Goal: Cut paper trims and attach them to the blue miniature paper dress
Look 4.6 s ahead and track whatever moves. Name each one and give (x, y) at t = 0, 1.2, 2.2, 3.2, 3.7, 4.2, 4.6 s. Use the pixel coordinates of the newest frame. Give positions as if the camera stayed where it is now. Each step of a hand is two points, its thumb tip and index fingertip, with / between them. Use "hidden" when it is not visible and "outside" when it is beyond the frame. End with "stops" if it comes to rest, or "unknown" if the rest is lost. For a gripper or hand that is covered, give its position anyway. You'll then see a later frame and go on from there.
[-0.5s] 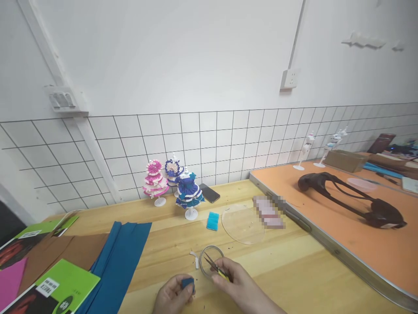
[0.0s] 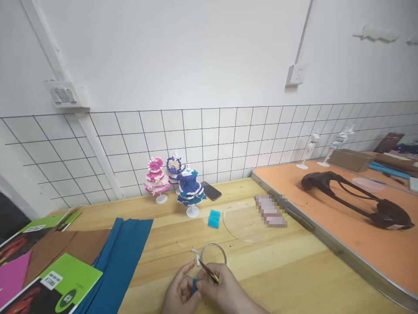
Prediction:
small blue paper piece: (195, 284) (197, 278) (197, 280) (187, 277) (188, 275) (190, 279) (195, 281)
left hand: (202, 286)/(195, 262) (199, 280)/(191, 262) (202, 285)/(198, 268) (193, 276)/(191, 280) (194, 278)/(189, 271) (196, 278)/(194, 281) (203, 286)/(197, 280)
right hand: (200, 283)/(198, 286) (203, 283)/(201, 294) (201, 277)/(202, 291) (205, 271)/(205, 289) (206, 269)/(211, 289) unknown

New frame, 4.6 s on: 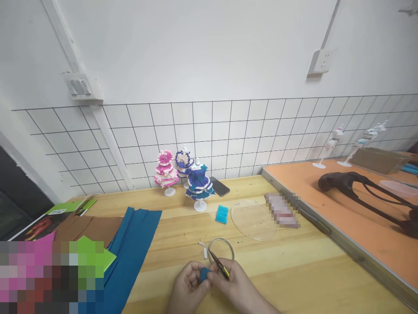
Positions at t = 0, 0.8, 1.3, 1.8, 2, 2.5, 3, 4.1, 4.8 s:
small blue paper piece: (204, 274) (206, 272) (205, 276) (206, 275) (204, 274) (197, 266) (200, 267) stops
black and yellow snips: (219, 265) (221, 263) (220, 268) (220, 266) (220, 265) (210, 273) (209, 276) stops
left hand: (212, 279)/(205, 273) (210, 277)/(203, 261) (211, 279)/(207, 262) (211, 281)/(207, 260) (208, 277)/(204, 257) (199, 267)/(193, 248) (204, 271)/(196, 250) stops
right hand: (208, 273)/(210, 281) (210, 269)/(212, 279) (211, 274)/(211, 283) (210, 273)/(211, 282) (211, 268)/(212, 278) (212, 270)/(213, 289) (209, 275)/(206, 289) (208, 267)/(209, 291) (209, 269)/(211, 293)

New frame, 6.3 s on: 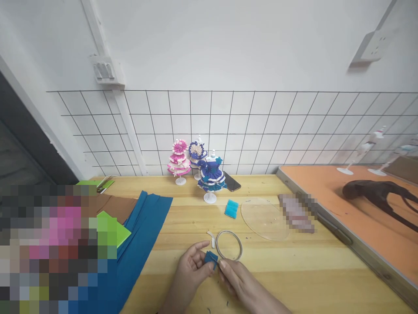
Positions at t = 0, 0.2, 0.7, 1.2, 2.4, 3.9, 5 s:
right hand: (221, 261)/(222, 284) (222, 261)/(224, 284) (222, 261)/(224, 284) (222, 261)/(222, 284) (223, 261)/(221, 283) (221, 260)/(217, 282) (221, 259)/(216, 277)

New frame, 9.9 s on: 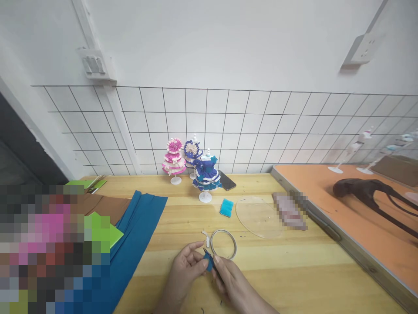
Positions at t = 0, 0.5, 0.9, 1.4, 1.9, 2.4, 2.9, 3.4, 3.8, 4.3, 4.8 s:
left hand: (207, 260)/(204, 244) (208, 260)/(203, 244) (208, 259)/(202, 239) (206, 259)/(199, 238) (204, 259)/(198, 238) (204, 259)/(198, 239) (207, 262)/(201, 241) (204, 259)/(200, 239) stops
right hand: (214, 253)/(213, 276) (215, 253)/(216, 278) (214, 255)/(218, 280) stops

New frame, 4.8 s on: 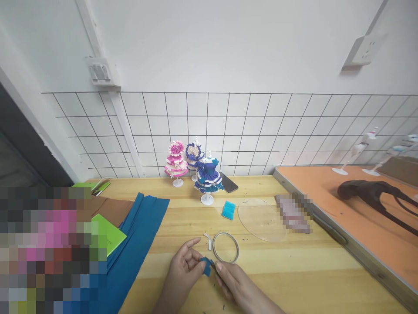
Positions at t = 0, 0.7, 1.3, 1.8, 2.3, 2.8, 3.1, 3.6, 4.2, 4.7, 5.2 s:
small blue paper piece: (206, 266) (212, 280) (211, 258) (203, 255) (203, 256) (206, 259) (206, 260) stops
black and yellow snips: (215, 268) (222, 263) (229, 257) (223, 265) (219, 279) (217, 275) stops
left hand: (205, 260)/(201, 240) (214, 277)/(210, 249) (214, 263)/(215, 264) (205, 256)/(205, 262) (206, 258)/(204, 269) (210, 259)/(206, 272) (210, 259)/(207, 272) (210, 260)/(207, 272) (210, 264)/(207, 275) (208, 262)/(206, 271) (208, 261)/(207, 270)
right hand: (218, 261)/(221, 285) (212, 271)/(215, 283) (216, 258)/(216, 268) (222, 250)/(214, 269) (216, 260)/(212, 286) (215, 259)/(214, 283) (214, 259)/(213, 283) (214, 260)/(215, 283) (216, 262)/(213, 288) stops

